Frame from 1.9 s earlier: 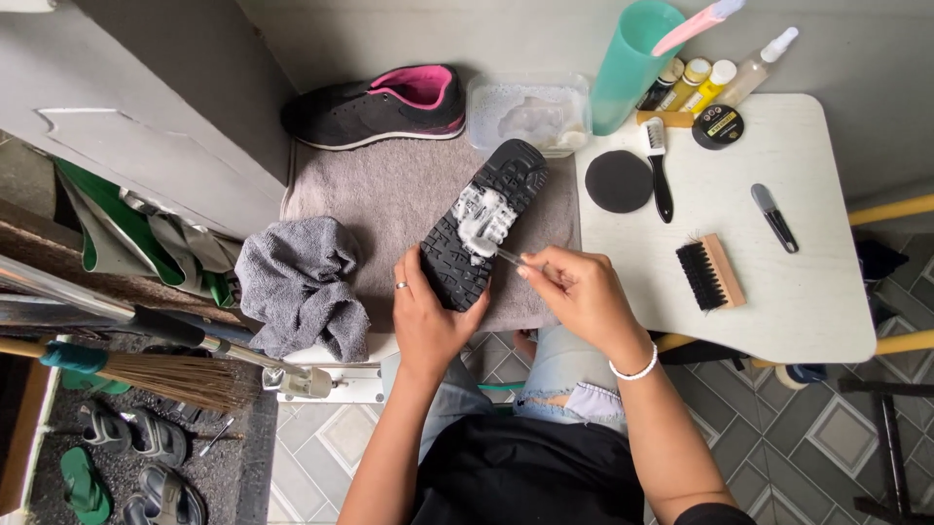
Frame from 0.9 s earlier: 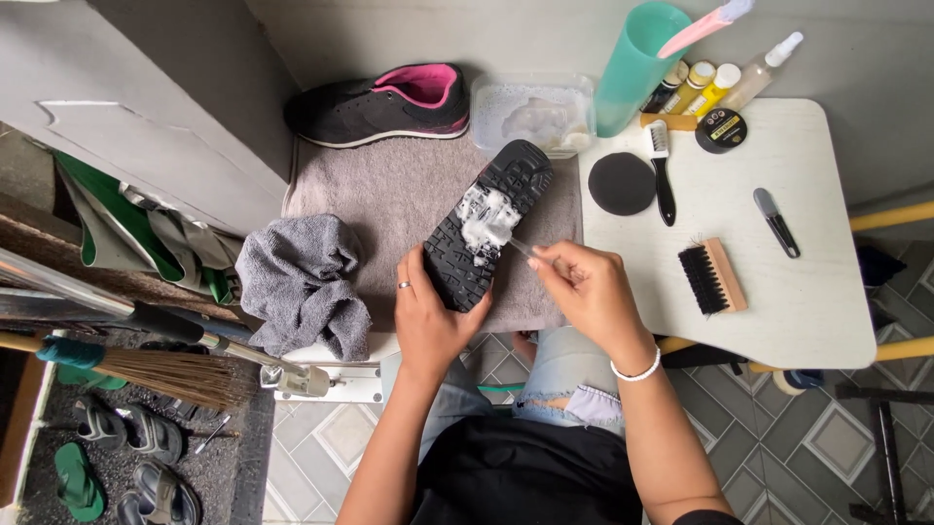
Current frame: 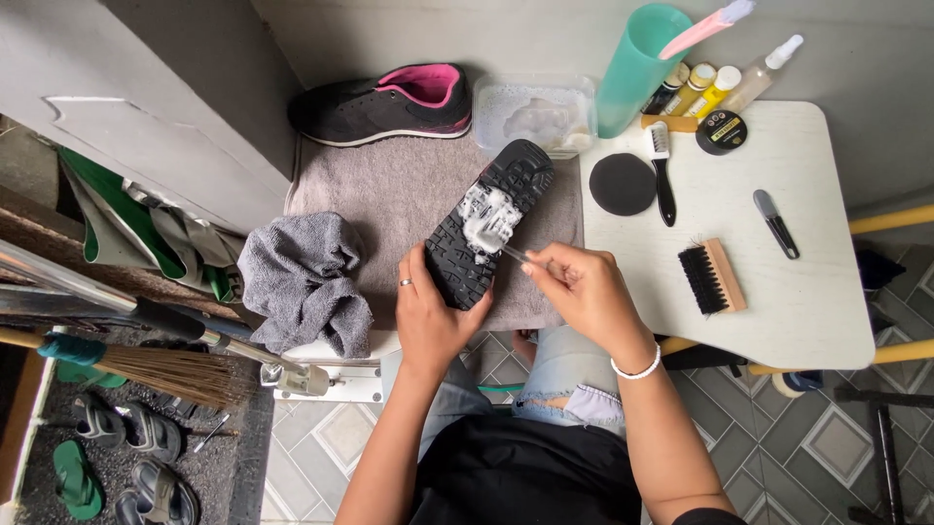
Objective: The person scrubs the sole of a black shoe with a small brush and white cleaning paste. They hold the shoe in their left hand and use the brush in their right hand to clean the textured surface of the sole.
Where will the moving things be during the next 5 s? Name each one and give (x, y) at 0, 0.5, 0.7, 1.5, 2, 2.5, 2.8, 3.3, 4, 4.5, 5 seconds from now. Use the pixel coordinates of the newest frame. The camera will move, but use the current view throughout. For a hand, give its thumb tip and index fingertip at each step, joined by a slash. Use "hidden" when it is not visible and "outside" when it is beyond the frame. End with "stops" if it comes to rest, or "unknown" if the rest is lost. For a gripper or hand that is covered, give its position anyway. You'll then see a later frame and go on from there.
small thin clear-handled brush: (521, 257) (526, 234) (522, 226) (514, 214) (512, 232) (530, 234) (526, 250) (540, 235) (540, 239) (520, 241) (515, 215)
right hand: (536, 270)/(530, 271) (538, 243)/(535, 242) (533, 235)/(531, 233) (519, 221)/(518, 220) (519, 242)/(517, 241) (541, 246)/(539, 245) (542, 262)/(535, 259) (556, 248)/(550, 242) (550, 257)/(544, 255) (536, 252)/(530, 250) (520, 227)/(516, 228)

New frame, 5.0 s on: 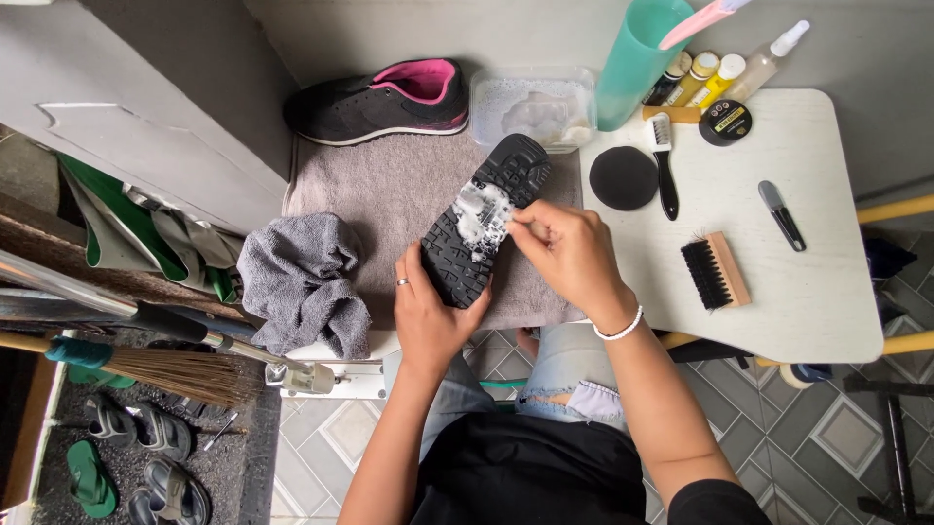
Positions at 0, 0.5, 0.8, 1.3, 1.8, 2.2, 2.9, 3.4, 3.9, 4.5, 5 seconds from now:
small thin clear-handled brush: (512, 213) (510, 200) (509, 209) (516, 215) (518, 232) (523, 241) (529, 242) (537, 238) (531, 237) (526, 251) (522, 263)
right hand: (518, 224)/(514, 226) (520, 211)/(519, 209) (517, 222)/(515, 220) (529, 226)/(524, 223) (533, 243)/(529, 242) (539, 254)/(532, 255) (545, 255)/(542, 257) (551, 249)/(544, 244) (544, 250)/(537, 243) (538, 271)/(532, 263) (538, 284)/(528, 276)

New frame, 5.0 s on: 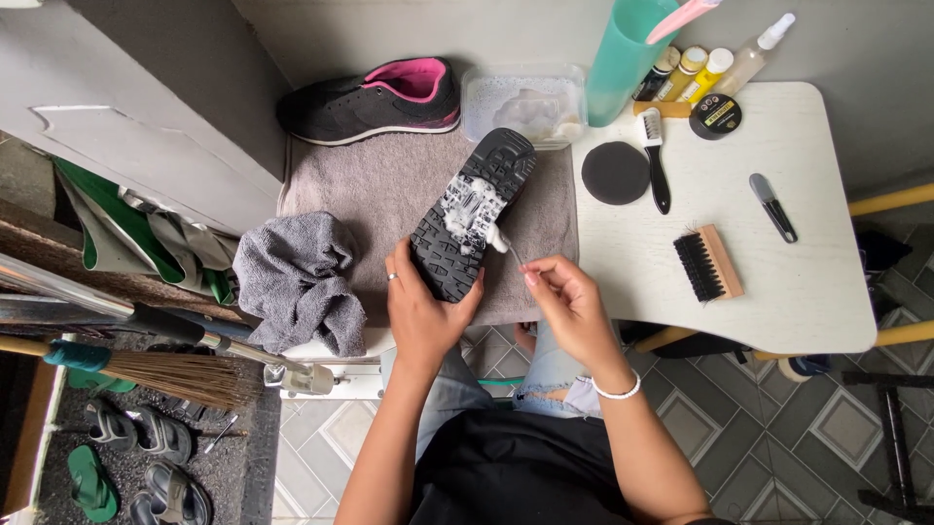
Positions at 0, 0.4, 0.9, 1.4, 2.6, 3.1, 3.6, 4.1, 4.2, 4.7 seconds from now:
small thin clear-handled brush: (515, 258) (503, 233) (510, 215) (514, 218) (494, 210) (498, 207) (496, 228) (510, 213) (503, 227) (510, 227)
right hand: (532, 279)/(522, 271) (515, 242)/(509, 238) (529, 228)/(517, 225) (525, 227)/(520, 224) (505, 222)/(503, 222) (510, 219)/(507, 219) (507, 237)/(502, 231) (519, 225)/(520, 224) (513, 237)/(513, 238) (524, 239)/(520, 240)

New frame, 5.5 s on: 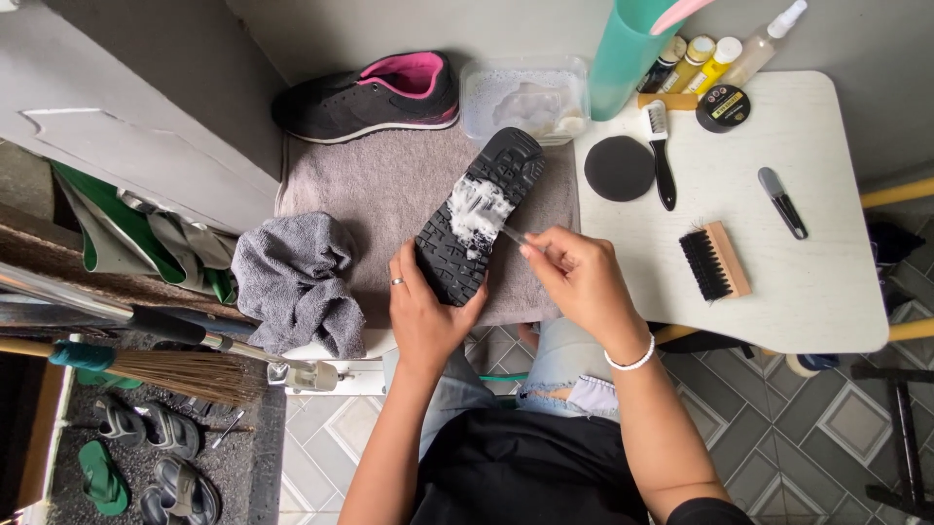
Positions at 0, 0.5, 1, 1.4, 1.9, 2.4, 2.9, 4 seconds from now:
small thin clear-handled brush: (520, 239) (521, 231) (511, 227) (502, 215) (504, 199) (494, 216) (496, 228) (506, 233)
right hand: (534, 253)/(528, 250) (536, 242)/(527, 240) (525, 238)/(519, 238) (515, 224)/(509, 228) (514, 209)/(510, 211) (509, 226)/(507, 227) (510, 236)/(506, 238) (520, 243)/(515, 240)

